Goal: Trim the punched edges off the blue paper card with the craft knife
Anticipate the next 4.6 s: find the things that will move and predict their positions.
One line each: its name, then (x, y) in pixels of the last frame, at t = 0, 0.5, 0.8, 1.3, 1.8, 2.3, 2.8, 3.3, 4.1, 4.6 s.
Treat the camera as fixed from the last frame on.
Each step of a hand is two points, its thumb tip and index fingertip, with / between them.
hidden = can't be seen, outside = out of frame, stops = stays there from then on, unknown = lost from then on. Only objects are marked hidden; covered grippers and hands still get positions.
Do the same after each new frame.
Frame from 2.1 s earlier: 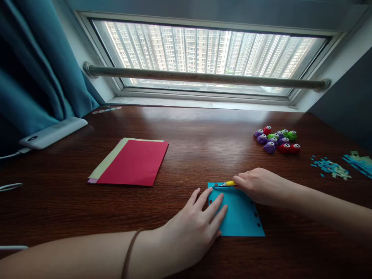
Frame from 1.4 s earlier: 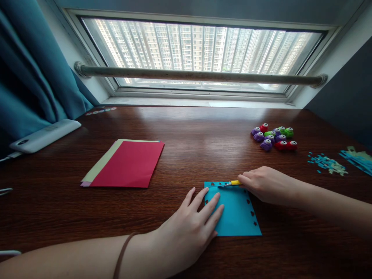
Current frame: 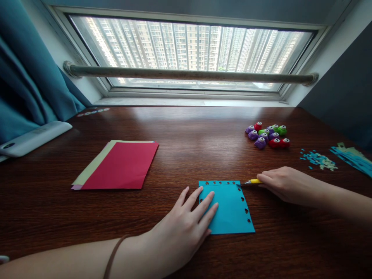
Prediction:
yellow craft knife: (256, 181) (261, 182) (261, 183) (267, 174) (248, 175) (253, 176) hidden hidden (223, 181) (221, 182)
punched blue paper strip: hidden hidden (221, 182) (221, 182) (221, 183) (227, 178) (290, 177) outside hidden hidden
left hand: (209, 226)/(220, 209) (208, 225)/(220, 209) (207, 225)/(219, 209) (207, 228)/(219, 209) (209, 231)/(219, 212) (212, 241)/(215, 221) (213, 244)/(216, 223) (215, 255)/(219, 207) (216, 264)/(219, 211) (217, 262)/(219, 210)
right hand: (266, 181)/(268, 189) (270, 182)/(271, 189) (269, 184)/(272, 190) (267, 179)/(268, 185) (241, 184)/(243, 185) (244, 185)/(248, 186) unknown

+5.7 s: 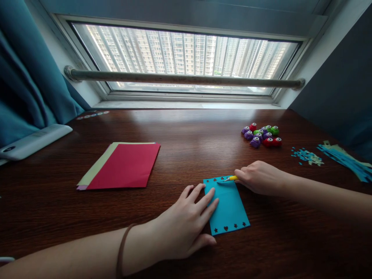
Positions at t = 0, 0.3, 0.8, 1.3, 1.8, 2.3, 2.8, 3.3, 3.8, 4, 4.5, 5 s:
blue paper card: (226, 205) (226, 205) (226, 205) (226, 205) (224, 208) (221, 199) (211, 201) (214, 198) stops
yellow craft knife: (234, 178) (242, 177) (251, 176) (241, 168) (244, 162) (267, 166) (257, 187) (221, 177) (212, 176) (211, 177) (212, 177) (219, 177)
punched blue paper strip: hidden hidden (218, 178) (218, 178) (228, 166) (245, 168) (241, 173) stops
right hand: (239, 179)/(244, 180) (249, 177)/(252, 179) (257, 177)/(262, 179) (239, 176)/(243, 176) (233, 173)/(238, 172) (252, 170)/(262, 173) (246, 185)/(254, 194) (223, 181)/(230, 185) (214, 178)/(220, 180) (214, 179)/(220, 181) (216, 178)/(221, 179) (225, 178)/(229, 180)

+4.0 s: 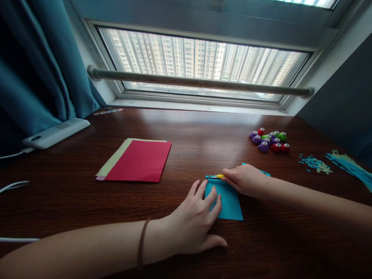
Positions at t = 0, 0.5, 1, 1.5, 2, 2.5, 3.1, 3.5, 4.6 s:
blue paper card: (224, 198) (224, 198) (224, 198) (224, 198) (224, 198) (224, 198) (224, 201) (223, 200) (221, 211)
yellow craft knife: (221, 177) (221, 176) (228, 177) (243, 178) (251, 179) (249, 168) (239, 161) (241, 167) (229, 169)
punched blue paper strip: hidden hidden hidden hidden (221, 177) (221, 177) (223, 174) (231, 178) (236, 191)
left hand: (231, 248)/(222, 200) (230, 246)/(223, 202) (230, 246)/(223, 201) (230, 244)/(223, 201) (230, 244)/(224, 201) (230, 244)/(224, 201) (229, 246)/(224, 200) (229, 247)/(224, 202) (218, 184)/(214, 179)
right hand: (224, 179)/(230, 181) (226, 178)/(231, 179) (234, 179)/(238, 180) (248, 179)/(253, 181) (258, 180)/(260, 183) (249, 172)/(252, 175) (228, 174)/(233, 172) (230, 179)/(236, 181) (219, 181)/(219, 179)

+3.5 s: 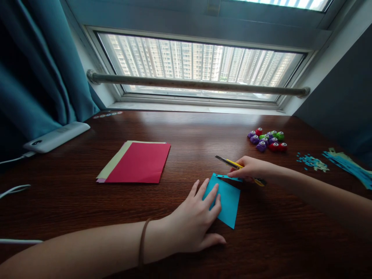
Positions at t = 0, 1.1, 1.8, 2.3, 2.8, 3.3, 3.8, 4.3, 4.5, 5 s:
blue paper card: (223, 200) (220, 210) (219, 215) (218, 208) (217, 203) stops
yellow craft knife: (239, 167) (235, 164) (229, 162) (235, 161) (260, 142) (246, 151) (248, 150) (249, 154) (250, 153) outside
punched blue paper strip: (257, 169) (257, 169) (257, 169) (257, 169) (257, 169) (257, 169) (261, 168) (262, 168) (263, 167) (363, 158)
punched blue paper strip: (229, 177) (234, 190) (235, 192) (235, 187) (269, 163) (259, 169) (262, 166) (262, 167) (263, 167) (365, 158)
left hand: (228, 245)/(223, 201) (216, 183)/(213, 179) (217, 184)/(213, 185) (215, 182)/(209, 183) (213, 177)/(207, 181) stops
right hand: (228, 178)/(234, 180) (217, 181)/(218, 179) (218, 181)/(218, 183) (214, 174)/(216, 176) (251, 157)/(252, 156) (247, 165)/(245, 161) (251, 162)/(248, 161) (252, 163)/(252, 160) (251, 163)/(252, 159) (353, 149)/(370, 155)

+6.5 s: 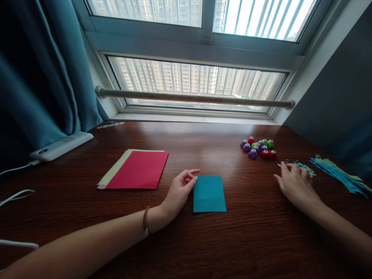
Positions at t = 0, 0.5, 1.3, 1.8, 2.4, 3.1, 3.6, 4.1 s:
blue paper card: (209, 194) (212, 187) stops
bunch of colorful paper punches: (258, 148) (258, 148) (258, 148) (258, 148) (259, 147) (237, 148) (209, 143) (203, 143)
left hand: (198, 177)/(193, 184) (196, 174)/(192, 166) (215, 222)/(227, 200) (215, 219)/(227, 196) (259, 143)/(242, 134) (238, 140)/(234, 137) (208, 132)/(206, 131) (198, 126)/(195, 124)
right hand: (274, 175)/(278, 167) (221, 174)/(221, 169) (226, 173)/(224, 169) (278, 130)/(273, 133) (269, 131)/(259, 137) (243, 129)/(236, 134) (217, 126)/(213, 131) unknown

